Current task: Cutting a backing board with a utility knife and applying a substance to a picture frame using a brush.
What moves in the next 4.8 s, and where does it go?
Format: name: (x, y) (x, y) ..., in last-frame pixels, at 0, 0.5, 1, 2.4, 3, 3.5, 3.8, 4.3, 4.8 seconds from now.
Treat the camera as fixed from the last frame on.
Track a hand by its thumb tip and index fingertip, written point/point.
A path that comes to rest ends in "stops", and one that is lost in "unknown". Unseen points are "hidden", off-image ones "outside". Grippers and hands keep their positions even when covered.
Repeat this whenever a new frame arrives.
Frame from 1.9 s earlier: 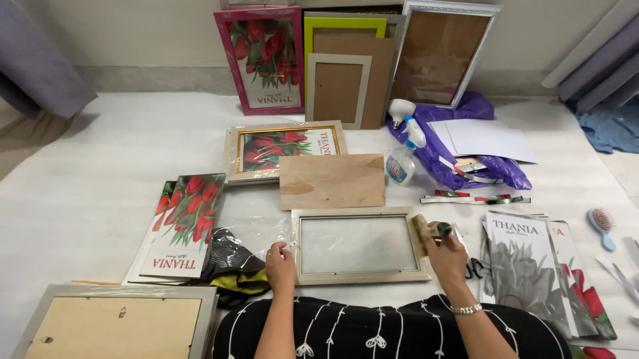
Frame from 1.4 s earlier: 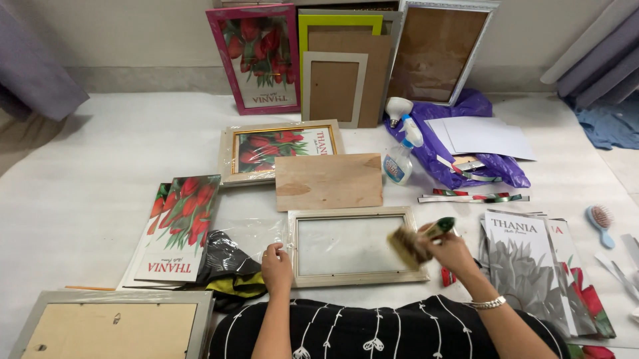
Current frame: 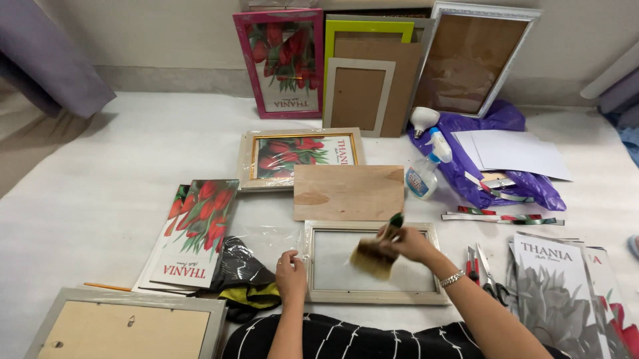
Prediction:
wide paintbrush with green-tipped wooden handle: (379, 251) (354, 255) (340, 252) (417, 233) (332, 240) (399, 243) (342, 255) (409, 250) (407, 264)
right hand: (382, 247)/(379, 238) (356, 249)/(352, 240) (339, 246)/(338, 239) (424, 239)/(422, 228) (339, 246)/(331, 237) (400, 247)/(404, 235) (340, 256)/(346, 250) (400, 253)/(407, 246) (404, 265)/(414, 262)

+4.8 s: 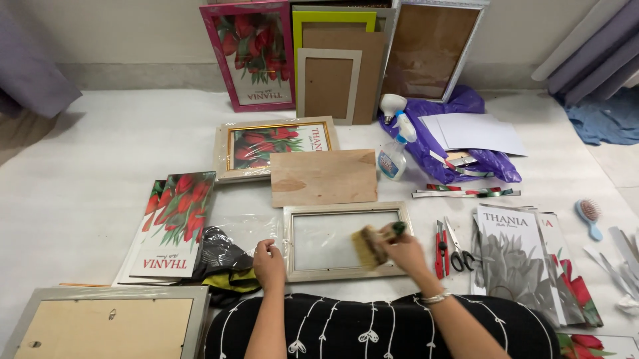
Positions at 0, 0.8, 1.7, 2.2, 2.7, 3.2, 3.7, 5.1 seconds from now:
wide paintbrush with green-tipped wooden handle: (377, 242) (431, 249) (395, 250) (367, 257) (345, 255) (318, 245) (311, 231) (393, 214)
left hand: (272, 249)/(274, 244) (283, 266)/(260, 266) (284, 245)/(246, 259) stops
right hand: (374, 243)/(384, 240) (426, 253)/(435, 251) (401, 248)/(395, 241) (373, 249)/(368, 244) (352, 252)/(347, 251) (316, 235)/(319, 234) (309, 224)/(308, 219) (389, 217)/(396, 206)

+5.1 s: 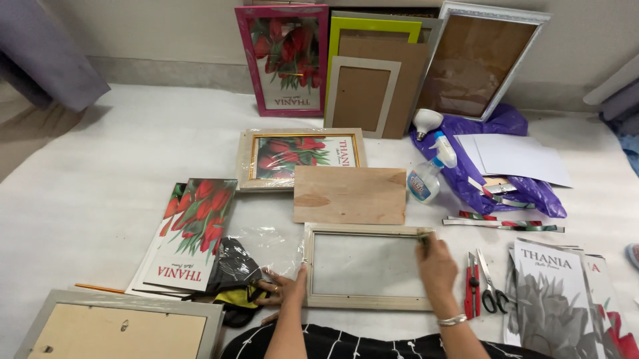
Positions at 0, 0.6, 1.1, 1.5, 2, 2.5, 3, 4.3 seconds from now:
wide paintbrush with green-tipped wooden handle: (424, 240) (355, 255) (399, 259) (327, 274) (442, 274) (364, 267) (334, 247) (445, 241)
left hand: (302, 263)/(265, 270) (301, 262)/(265, 268) (299, 262)/(264, 268) (291, 257)/(265, 268) stops
right hand: (420, 243)/(429, 232) (360, 257)/(364, 255) (397, 263)/(403, 242) (324, 279)/(332, 275) (433, 277)/(439, 269) (366, 273)/(370, 267) (333, 252)/(339, 241) (443, 248)/(445, 237)

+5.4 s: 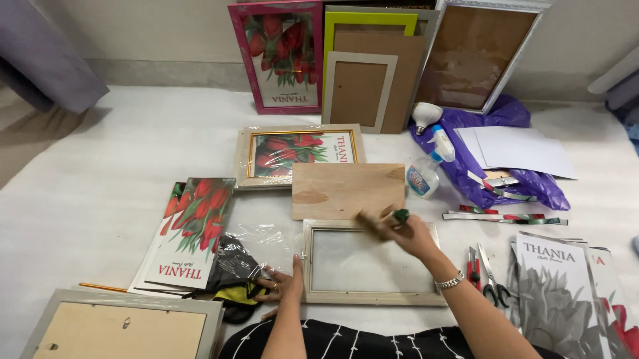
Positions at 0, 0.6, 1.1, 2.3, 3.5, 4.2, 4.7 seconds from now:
wide paintbrush with green-tipped wooden handle: (380, 224) (332, 260) (330, 265) (334, 239) (418, 245) (436, 254) (366, 270)
left hand: (295, 255)/(265, 268) (293, 254)/(263, 267) (293, 254)/(262, 267) (293, 254)/(262, 268) (291, 253)/(260, 267) (291, 253)/(258, 266) (281, 257)/(255, 268)
right hand: (380, 231)/(382, 226) (334, 256)/(334, 244) (332, 253)/(328, 244) (339, 247)/(336, 241) (412, 249)/(420, 237) (435, 261)/(437, 249) (369, 268)/(371, 260)

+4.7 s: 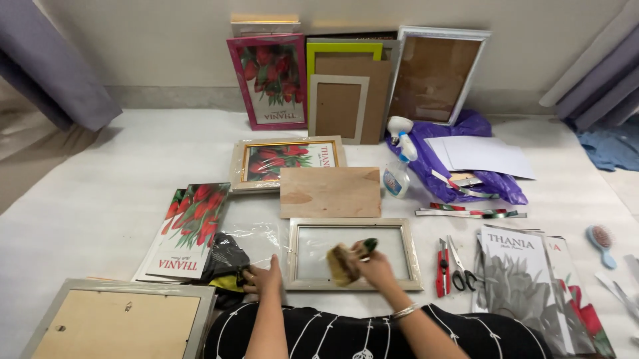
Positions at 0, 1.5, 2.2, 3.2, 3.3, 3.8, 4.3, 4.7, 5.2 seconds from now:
wide paintbrush with green-tipped wooden handle: (348, 261) (398, 259) (381, 221) (355, 253) (350, 231) (341, 243) (331, 255) (325, 225) (318, 203)
left hand: (273, 255)/(250, 267) (403, 256)/(387, 251) (379, 220)/(372, 225) (355, 249)/(353, 245) (347, 228)/(344, 223) (343, 236)/(337, 235) (333, 247)/(332, 245) (327, 224)/(325, 221) (317, 206)/(318, 200)
right hand: (350, 258)/(353, 252) (442, 242)/(435, 234) (435, 246)/(428, 239) (432, 249)/(423, 245) (430, 249)/(422, 246) (429, 254)/(420, 250) (427, 254)/(419, 251) stops

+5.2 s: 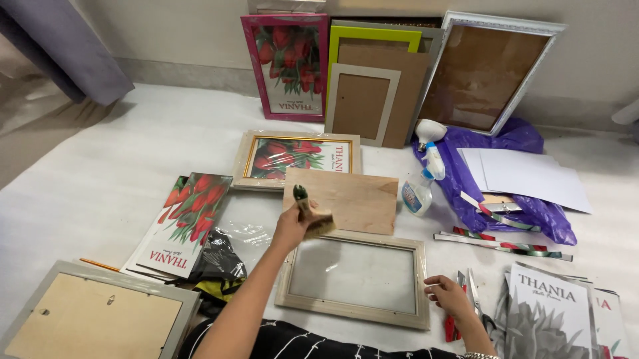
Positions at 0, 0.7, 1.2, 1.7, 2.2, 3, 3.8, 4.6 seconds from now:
wide paintbrush with green-tipped wooden handle: (312, 215) (313, 228) (359, 214) (467, 270) (446, 271) hidden (448, 268) (448, 268)
clear spray bottle with white and blue trigger: (419, 186) (419, 186) (419, 186) (419, 186) (419, 186) (416, 187) (437, 308) (402, 303)
left hand: (314, 216)/(316, 209) (312, 226)/(313, 218) (363, 218)/(367, 218) (442, 308)/(458, 296) (314, 273)/(318, 253) (285, 259)/(284, 247) (284, 261)/(284, 253) (281, 261)/(281, 253)
right hand: (433, 290)/(425, 284) (430, 290)/(422, 286) (436, 276)/(430, 268) (468, 271)/(481, 268) (453, 282)/(475, 270) (420, 174)/(432, 173) (404, 285)/(418, 283) (382, 254)/(396, 242)

